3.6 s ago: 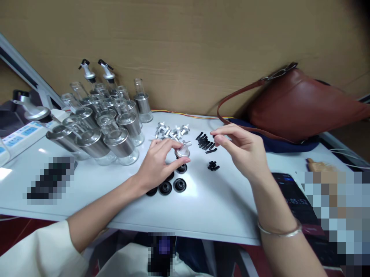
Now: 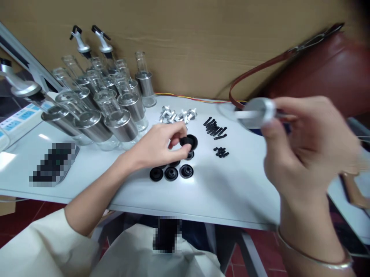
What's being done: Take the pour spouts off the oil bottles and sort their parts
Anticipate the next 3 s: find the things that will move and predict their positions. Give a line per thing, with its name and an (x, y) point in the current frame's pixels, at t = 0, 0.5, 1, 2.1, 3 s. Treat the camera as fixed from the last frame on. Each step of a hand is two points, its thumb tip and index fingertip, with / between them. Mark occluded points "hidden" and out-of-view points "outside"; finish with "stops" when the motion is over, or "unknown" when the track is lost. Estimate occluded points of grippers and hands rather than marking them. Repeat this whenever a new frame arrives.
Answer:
silver pour spout nozzle: (256, 113) (215, 114) (200, 124) (197, 121) (197, 121)
black ribbed spout stopper: (188, 142) (173, 145) (174, 148) (175, 151) hidden
left hand: (185, 145)/(178, 144) (168, 145)/(175, 142) (176, 147)/(179, 149) (183, 152)/(180, 152) (179, 147)/(181, 150)
right hand: (271, 122)/(252, 106) (219, 118)/(214, 117) (206, 128)/(202, 127) (190, 161)/(191, 156) (190, 178)/(187, 171)

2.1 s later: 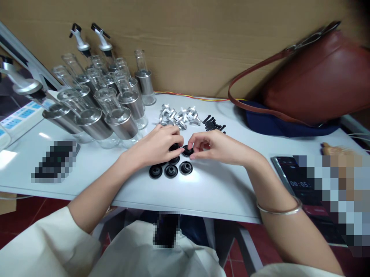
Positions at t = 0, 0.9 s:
right hand: (189, 157)/(190, 152) (190, 174)/(187, 167)

